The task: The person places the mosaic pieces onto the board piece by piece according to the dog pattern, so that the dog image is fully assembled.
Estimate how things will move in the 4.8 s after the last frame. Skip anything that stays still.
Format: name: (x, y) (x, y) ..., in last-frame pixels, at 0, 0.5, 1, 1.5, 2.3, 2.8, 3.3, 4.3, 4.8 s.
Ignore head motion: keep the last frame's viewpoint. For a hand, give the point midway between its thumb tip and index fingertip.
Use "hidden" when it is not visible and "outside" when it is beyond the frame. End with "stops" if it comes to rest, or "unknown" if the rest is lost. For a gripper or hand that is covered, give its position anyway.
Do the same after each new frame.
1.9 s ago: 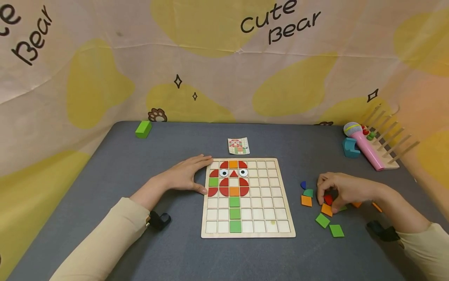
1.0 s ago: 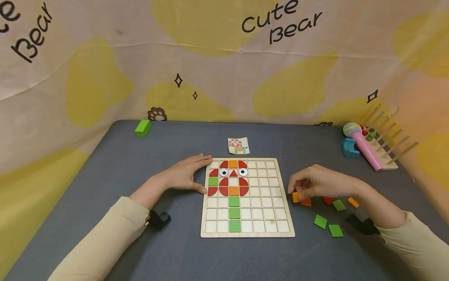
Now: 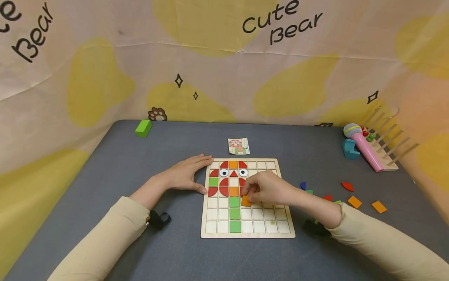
orange square tile: (307, 202) (307, 202) (307, 202) (307, 202) (307, 202) (304, 198) (297, 196) (254, 204) (247, 214)
right hand: (245, 199) (244, 201) (245, 197) (280, 178) (304, 205) (302, 203) (294, 197) (249, 203) (244, 211)

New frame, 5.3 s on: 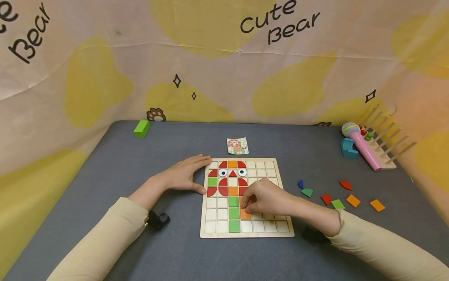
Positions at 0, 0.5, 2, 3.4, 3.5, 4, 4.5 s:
orange square tile: (353, 201) (353, 201) (353, 201) (318, 188) (309, 187) (271, 194) (257, 201)
right hand: (243, 211) (248, 203) (350, 201) (314, 189) (305, 188) (270, 192) (255, 199)

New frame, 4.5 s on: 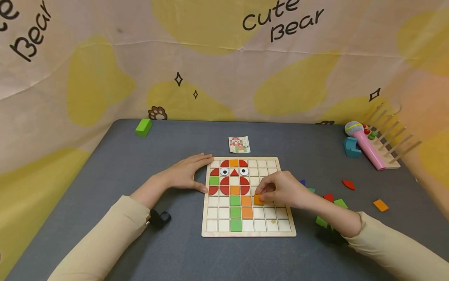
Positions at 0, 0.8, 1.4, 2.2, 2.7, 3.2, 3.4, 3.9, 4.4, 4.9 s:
orange square tile: (381, 205) (381, 205) (381, 205) (381, 205) (381, 205) (382, 206) (380, 205) (378, 201) (350, 191) (316, 198)
right hand: (257, 198) (255, 200) (259, 191) (331, 169) (365, 192) (380, 207) (377, 207) (374, 202) (345, 192) (310, 198)

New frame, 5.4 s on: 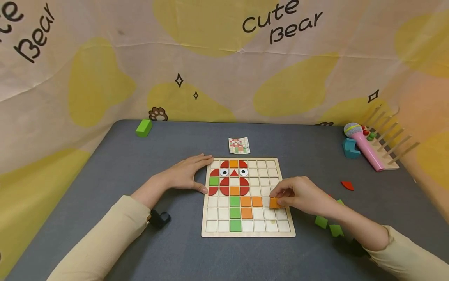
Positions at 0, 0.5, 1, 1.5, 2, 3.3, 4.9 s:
orange square tile: (275, 203) (259, 211) stops
teal quarter-circle tile: (308, 192) (308, 192) (308, 192) (308, 192) (308, 192) (307, 191) (268, 200)
right hand: (272, 202) (258, 210) (257, 212) (257, 208) (286, 176) (308, 193) (265, 200)

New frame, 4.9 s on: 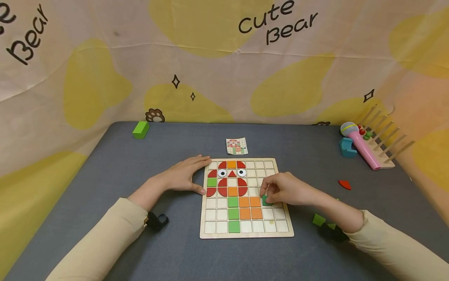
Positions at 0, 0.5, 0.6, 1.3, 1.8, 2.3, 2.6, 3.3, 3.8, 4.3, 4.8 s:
green square tile: (319, 220) (319, 220) (319, 220) (319, 220) (319, 220) (319, 220) (319, 220) (304, 209) (279, 207) (268, 210) (268, 214)
right hand: (263, 200) (263, 202) (263, 202) (279, 197) (307, 210) (318, 218) (318, 219) (302, 212) (276, 208) (265, 210) (262, 214)

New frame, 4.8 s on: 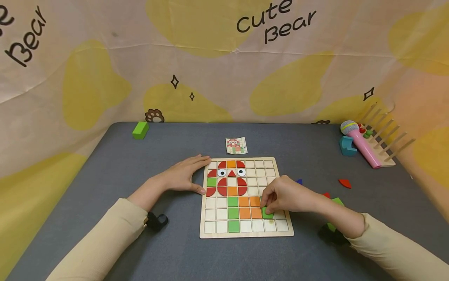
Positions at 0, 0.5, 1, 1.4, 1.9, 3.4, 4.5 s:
green square tile: (331, 227) (331, 227) (331, 227) (331, 227) (331, 227) (292, 212) (270, 225)
right hand: (262, 213) (264, 214) (263, 213) (270, 208) (317, 220) (288, 212) (267, 224)

